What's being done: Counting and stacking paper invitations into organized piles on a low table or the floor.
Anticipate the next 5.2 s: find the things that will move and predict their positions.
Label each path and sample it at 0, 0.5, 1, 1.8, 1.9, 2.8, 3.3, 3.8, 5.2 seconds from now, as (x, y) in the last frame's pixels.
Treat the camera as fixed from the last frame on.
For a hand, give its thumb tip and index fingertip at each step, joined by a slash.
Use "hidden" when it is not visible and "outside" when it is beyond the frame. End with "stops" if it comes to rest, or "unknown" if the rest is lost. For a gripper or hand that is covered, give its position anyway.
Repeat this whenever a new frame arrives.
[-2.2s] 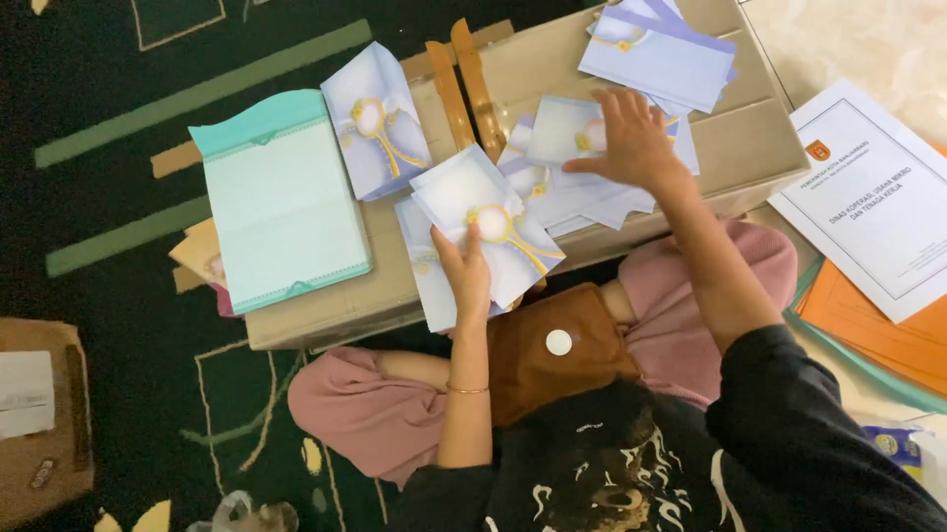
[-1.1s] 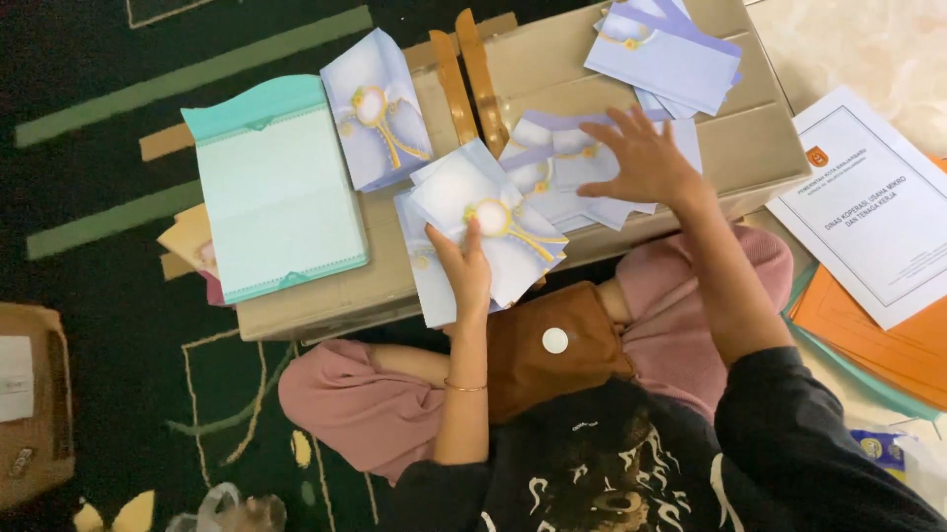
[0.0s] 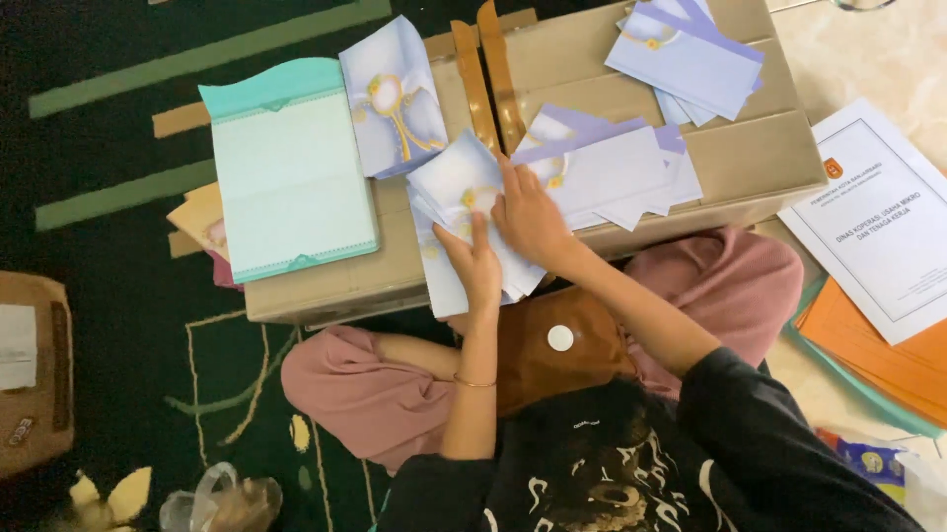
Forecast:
stack of lavender invitations: (476, 222) (487, 211) (498, 210) (495, 211) (495, 210) (496, 210) (498, 211) (490, 212) (519, 169)
lavender invitation with gold ornament: (595, 174) (591, 179) (593, 134) hidden hidden hidden hidden hidden hidden
lavender invitation with gold ornament: hidden hidden hidden (585, 150) (585, 150) (616, 150) (612, 124) (497, 212) hidden
left hand: (474, 202)/(434, 205) (474, 210)/(439, 207) (477, 215)/(440, 208) (482, 213)/(451, 203) (484, 212)/(453, 202) (485, 213)/(450, 201) (482, 214)/(447, 203) (480, 206)/(444, 196) (540, 199)/(485, 176)
right hand: (506, 202)/(500, 153) (586, 221)/(584, 164) (621, 120)/(626, 118) (638, 135)/(643, 115) (660, 102)/(668, 73) (603, 182)/(604, 140) (642, 103)/(651, 96) (532, 235)/(525, 173) (531, 172)/(582, 100)

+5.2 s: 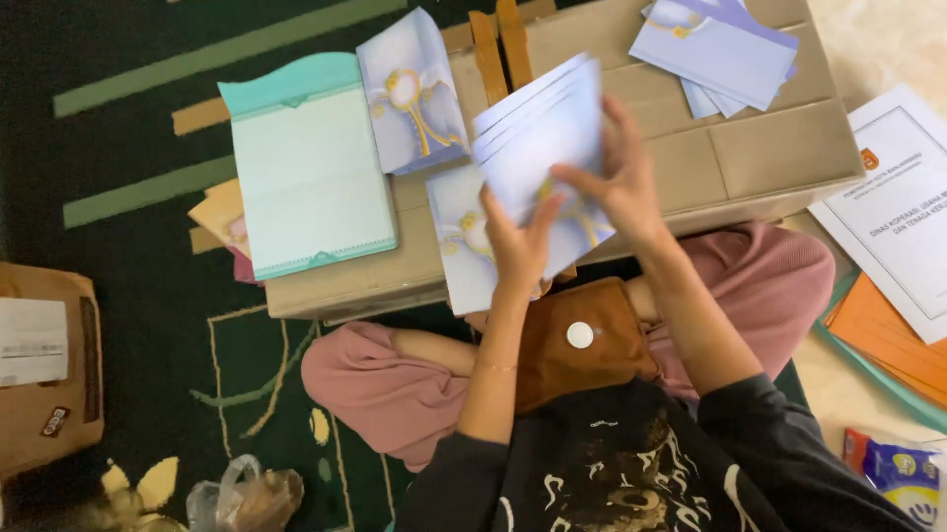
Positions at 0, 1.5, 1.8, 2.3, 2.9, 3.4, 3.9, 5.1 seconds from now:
stack of lavender invitations: (542, 166) (464, 222) (528, 161) (667, 117) (671, 101) (663, 109) (669, 103) (626, 144)
left hand: (564, 196)/(507, 174) (470, 246)/(430, 234) (498, 181)/(463, 159) (609, 148)/(582, 124) (600, 159)/(585, 139) (599, 158)/(582, 136) (593, 163)/(566, 140) (571, 174)/(541, 174)
right hand: (554, 169)/(607, 94) (463, 230)/(491, 202) (546, 177)/(565, 159) (647, 153)/(668, 120) (635, 146)/(756, 9) (648, 155)/(675, 31) (669, 126)/(693, 92) (677, 77)/(741, 34)

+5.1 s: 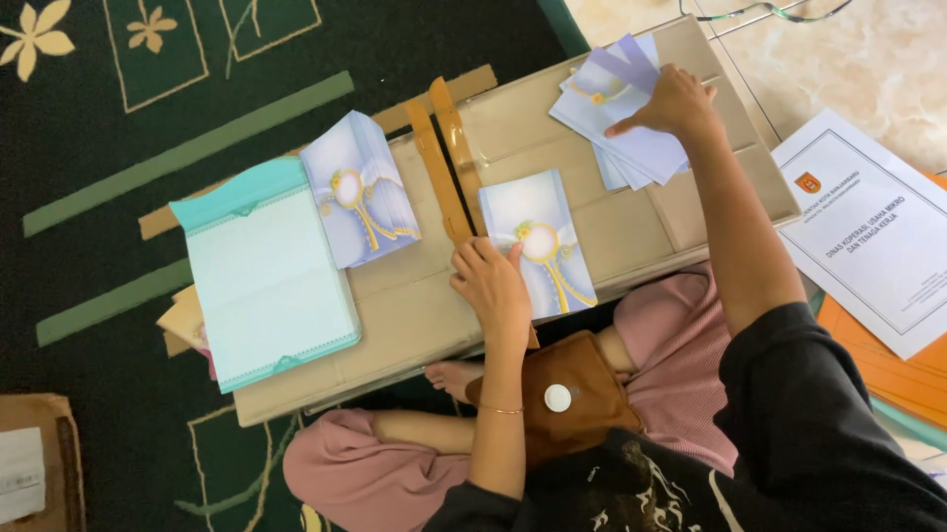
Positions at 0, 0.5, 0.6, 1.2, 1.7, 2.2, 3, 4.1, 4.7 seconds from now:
fanned bunch of lavender invitations: (621, 115) (651, 97) (658, 97) (505, 252) (518, 265) (511, 260) (490, 238) (518, 292) (520, 236)
left hand: (518, 245)/(488, 250) (519, 245)/(476, 231) (524, 242)/(485, 222) (538, 304)/(510, 248) (536, 329)/(501, 258) (496, 294)/(467, 261) (479, 287)/(475, 258) (509, 282)/(552, 267) (534, 269)/(490, 243)
right hand: (607, 136)/(660, 89) (655, 101)/(677, 66) (671, 103)/(684, 68) (524, 307)/(512, 235) (532, 308)/(515, 239) (576, 222)/(550, 223) (547, 258)/(562, 217) (558, 262)/(532, 246) (558, 258)/(578, 215)

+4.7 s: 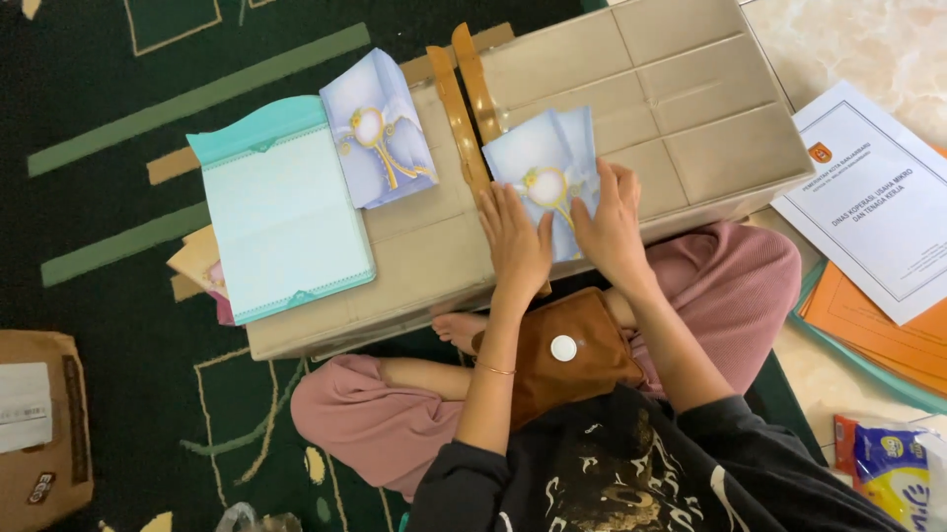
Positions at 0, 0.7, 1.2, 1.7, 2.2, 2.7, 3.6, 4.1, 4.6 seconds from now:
stack of lavender invitations: (562, 180) (580, 146) (613, 147) (649, 162) (647, 152) (649, 182) (564, 194) (578, 192) (578, 192)
left hand: (551, 214)/(508, 187) (557, 177)/(502, 141) (583, 186)/(554, 160) (636, 186)/(597, 167) (636, 180)/(595, 167) (644, 200)/(608, 181) (550, 189)/(517, 164) (399, 166)/(368, 146) (386, 178)/(374, 153)
right hand: (576, 204)/(598, 162) (589, 171)/(597, 135) (620, 152)/(638, 111) (720, 144)/(662, 139) (773, 155)/(710, 86) (722, 173)/(682, 168) (578, 179)/(604, 146) (457, 121)/(478, 114) (376, 108)/(407, 132)

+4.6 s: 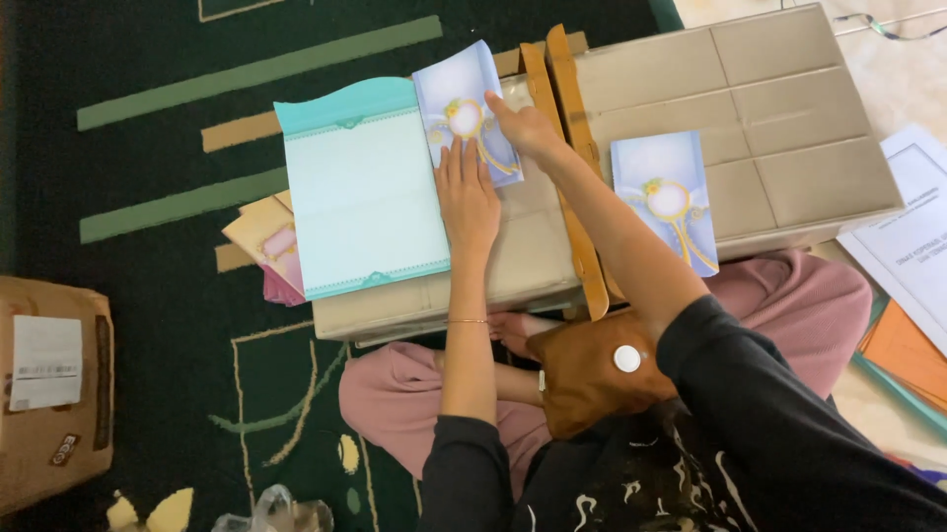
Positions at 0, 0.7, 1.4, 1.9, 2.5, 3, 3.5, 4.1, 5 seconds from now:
stack of lavender invitations: (664, 202) (664, 202) (664, 202) hidden hidden hidden hidden (727, 171) (751, 151)
thick stack of lavender invitations: (466, 118) (564, 154) (665, 170) (658, 195) (670, 187) (654, 201) (648, 204) hidden hidden
left hand: (481, 166)/(471, 139) (555, 165)/(493, 144) (693, 177)/(633, 176) (660, 216)/(642, 197) (686, 211)/(644, 187) (656, 177)/(616, 178) (649, 184)/(612, 179) (764, 213)/(693, 137) (750, 196)/(695, 140)
right hand: (485, 94)/(499, 123) (589, 166)/(599, 133) (746, 184)/(737, 176) (674, 137)/(665, 130) (708, 164)/(754, 116) (698, 180)/(718, 146) (690, 164)/(681, 181) (711, 213)/(724, 164) outside

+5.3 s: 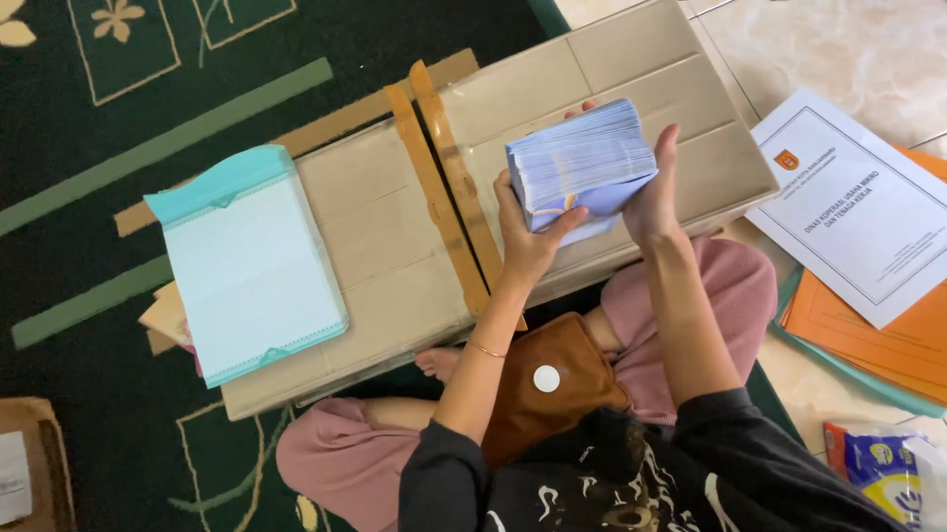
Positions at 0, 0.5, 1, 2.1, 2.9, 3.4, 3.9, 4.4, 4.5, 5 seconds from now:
stack of lavender invitations: (580, 166) (594, 190) (593, 190) (672, 29) (691, 39) (691, 39) (691, 39) (694, 34) (694, 31) (670, 39)
left hand: (591, 214)/(530, 174) (593, 232)/(536, 192) (597, 227)/(541, 191) (662, 7)/(634, 42) (518, 139)/(491, 129) (291, 315)/(267, 312) (601, 95)/(542, 94) (700, 40)/(660, 70) (702, 41)/(643, 76) (580, 128)/(518, 108)
right hand: (684, 101)/(591, 106) (723, 152)/(627, 105) (674, 210)/(600, 150) (686, 46)/(710, 49) (714, 78)/(764, 49) (620, 107)/(667, 73) (829, 22)/(789, 30) outside/(708, 46) outside/(707, 43) (648, 68)/(666, 18)

